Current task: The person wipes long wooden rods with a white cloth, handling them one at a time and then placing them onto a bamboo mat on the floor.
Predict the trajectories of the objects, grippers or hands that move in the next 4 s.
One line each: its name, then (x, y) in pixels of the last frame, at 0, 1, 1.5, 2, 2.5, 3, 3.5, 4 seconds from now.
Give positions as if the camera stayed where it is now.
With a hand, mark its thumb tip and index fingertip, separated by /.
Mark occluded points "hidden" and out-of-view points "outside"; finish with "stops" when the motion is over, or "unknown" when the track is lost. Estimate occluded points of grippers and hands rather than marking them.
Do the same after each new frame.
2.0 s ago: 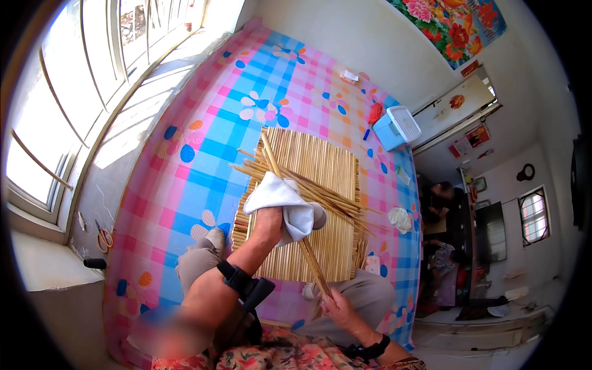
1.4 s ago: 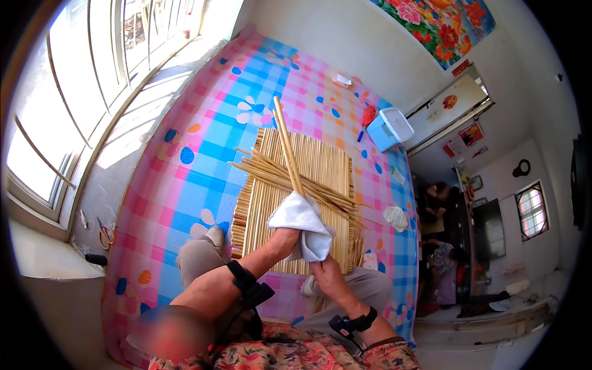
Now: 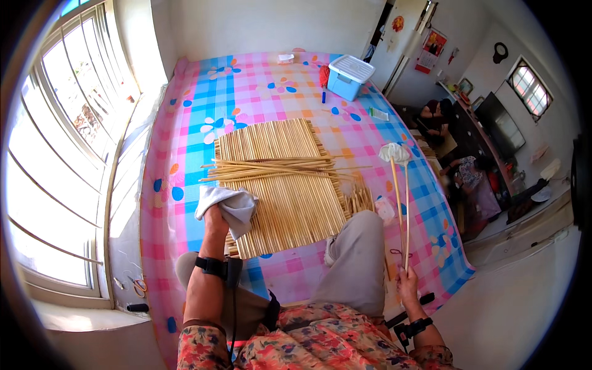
white wiping cloth: (229, 205) (178, 234) (177, 233) (191, 234) (256, 207) (282, 218) (289, 217) (281, 197)
pair of long wooden rods: (402, 215) (380, 239) (379, 244) (375, 242) hidden hidden hidden hidden
pair of long wooden rods: hidden hidden hidden hidden (285, 164) (268, 169) (265, 173) (260, 148)
left hand: (212, 190)/(220, 187) (146, 233)/(156, 221) (148, 227)/(158, 218) (159, 224)/(170, 214) (253, 205)/(259, 199) (287, 204)/(294, 204) (296, 204)/(301, 199) (275, 182)/(287, 181)
right hand: (401, 268)/(398, 267) (378, 263)/(378, 268) (371, 271)/(372, 272) (376, 282)/(378, 281) (387, 174)/(384, 167) (318, 182)/(317, 170) (323, 187)/(323, 185) (313, 184)/(311, 187)

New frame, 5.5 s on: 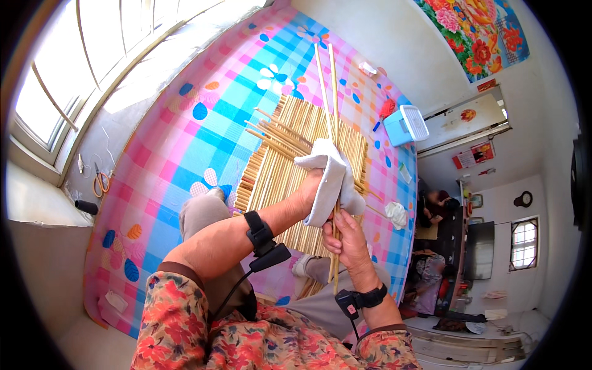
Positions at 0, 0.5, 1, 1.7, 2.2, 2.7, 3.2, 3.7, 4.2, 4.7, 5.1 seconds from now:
white wiping cloth: (329, 180) (325, 172) (316, 165) (319, 189) (313, 169) (328, 208) (313, 183) (277, 142) (309, 177) (337, 206) (338, 260)
pair of long wooden rods: (333, 162) (333, 177) (318, 164) (318, 157) (327, 230) (337, 176) (320, 198) (340, 252) (319, 181) (349, 207) (365, 263)
left hand: (342, 174)/(345, 175) (327, 147)/(336, 157) (323, 154)/(324, 155) (327, 177)/(327, 176) (314, 149)/(319, 158) (334, 215)/(338, 208) (325, 173)/(325, 175) (279, 116)/(287, 119) (328, 186)/(330, 181) (341, 231)/(346, 226) (336, 275)/(345, 267)
right hand: (338, 214)/(330, 217) (339, 218)/(324, 221) (325, 250)/(335, 232) (324, 237)/(319, 238) (337, 318)/(331, 317) (330, 237)/(321, 239) (333, 291)/(324, 294) (350, 338)/(345, 338) (318, 272)/(308, 273) (351, 258)/(345, 250) (401, 239)/(387, 243)

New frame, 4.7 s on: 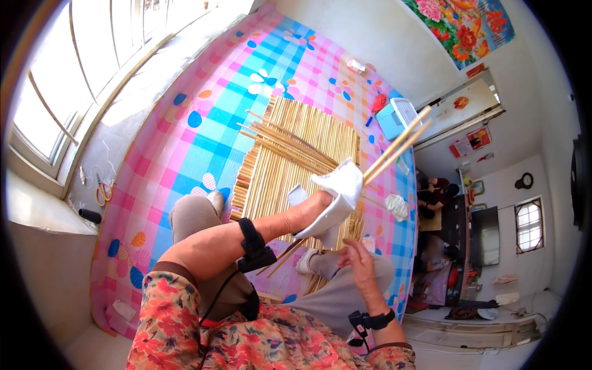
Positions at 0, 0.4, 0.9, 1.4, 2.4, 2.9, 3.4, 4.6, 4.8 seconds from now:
white wiping cloth: (333, 196) (338, 251) (331, 250) (328, 213) (318, 169) (333, 203) (330, 183) (311, 173) (321, 190)
pair of long wooden rods: (342, 192) (362, 247) (411, 256) (383, 200) (320, 153) (349, 145) (330, 146) (347, 172) (325, 160)
left hand: (338, 220)/(343, 216) (338, 265)/(346, 258) (330, 260)/(331, 254) (333, 203)/(340, 195) (329, 155)/(329, 156) (355, 207)/(355, 202) (338, 169)/(343, 171) (312, 156)/(319, 158) (329, 176)/(332, 180)
right hand: (351, 248)/(345, 241) (399, 224)/(385, 229) (485, 242)/(475, 245) (442, 242)/(431, 238) (367, 234)/(351, 232) (350, 214)/(338, 219) (337, 234)/(329, 240) (354, 277)/(345, 282) (336, 243)/(325, 251)

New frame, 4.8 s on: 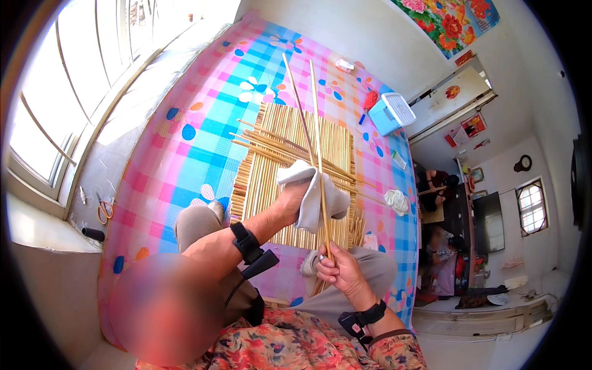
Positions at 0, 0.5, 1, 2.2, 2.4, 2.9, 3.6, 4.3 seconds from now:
white wiping cloth: (314, 191) (313, 189) (251, 145) (307, 197) (308, 197) (300, 173) (250, 145) (225, 161)
pair of long wooden rods: (316, 162) (311, 161) (356, 218) (309, 164) (310, 163) (301, 168) (428, 227) (354, 276)
left hand: (321, 177)/(325, 180) (321, 183)/(321, 183) (243, 120)/(247, 121) (318, 201)/(318, 198) (317, 200)/(318, 196) (308, 162)/(311, 164) (265, 137)/(267, 140) (210, 142)/(220, 144)
right hand: (334, 243)/(324, 252) (329, 246)/(320, 256) (392, 311)/(385, 316) (319, 237)/(315, 238) (317, 236)/(311, 237) (333, 265)/(329, 265) (400, 309)/(398, 307) (346, 312)/(348, 312)

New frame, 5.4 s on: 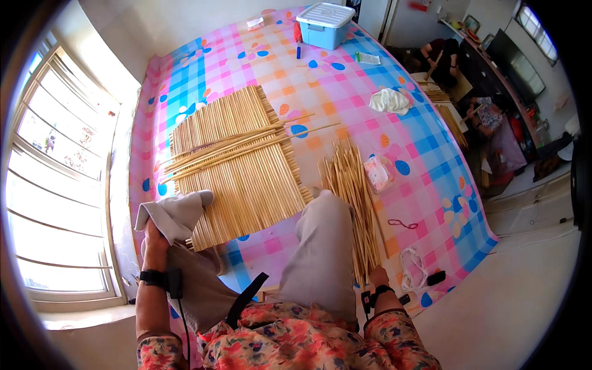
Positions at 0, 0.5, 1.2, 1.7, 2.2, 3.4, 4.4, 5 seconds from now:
white wiping cloth: (174, 215) (218, 196) (210, 203) (216, 204) (216, 204) (173, 175) (155, 183) (153, 187)
pair of long wooden rods: (231, 155) (231, 155) (231, 155) (233, 165) (231, 172) (170, 172) (188, 193) (271, 164)
left hand: (155, 206)/(163, 202) (195, 181)/(203, 180) (205, 189)/(211, 188) (219, 191)/(222, 189) (217, 188)/(222, 186) (167, 167)/(169, 163) (148, 170)/(151, 173) (139, 178)/(146, 170)
right hand: (374, 271)/(376, 270) (404, 196)/(407, 192) (257, 153)/(255, 145) (264, 153)/(263, 151) (250, 164)/(250, 160) (208, 182)/(211, 182) (235, 230)/(241, 224) (329, 257)/(326, 263)

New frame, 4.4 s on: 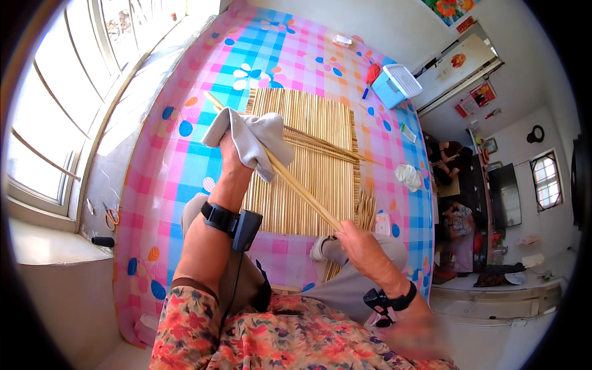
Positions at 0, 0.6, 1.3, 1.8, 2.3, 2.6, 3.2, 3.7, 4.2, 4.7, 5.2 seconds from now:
white wiping cloth: (247, 137) (237, 138) (292, 163) (290, 160) (292, 167) (263, 150) (248, 147) (286, 180) (290, 171) (260, 151) (283, 169)
pair of long wooden rods: (285, 174) (388, 200) (299, 166) (295, 153) (296, 164) (290, 208) (331, 236) (291, 157) (277, 160) (328, 251) (332, 172)
left hand: (249, 118)/(250, 124) (228, 116)/(241, 115) (287, 140)/(299, 143) (293, 143)/(299, 143) (286, 145)/(298, 146) (250, 131)/(262, 128) (244, 134)/(251, 127) (280, 168)/(294, 171) (275, 150)/(282, 146) (253, 137)/(263, 135) (274, 151)/(290, 148)
right hand: (338, 236)/(342, 233) (389, 278)/(381, 281) (316, 192)/(298, 207) (312, 206)/(308, 202) (312, 202)/(306, 211) (334, 267)/(327, 272) (362, 307)/(356, 309) (319, 205)/(311, 212) (305, 211)/(300, 218) (371, 304)/(377, 305) (369, 235)/(373, 227)

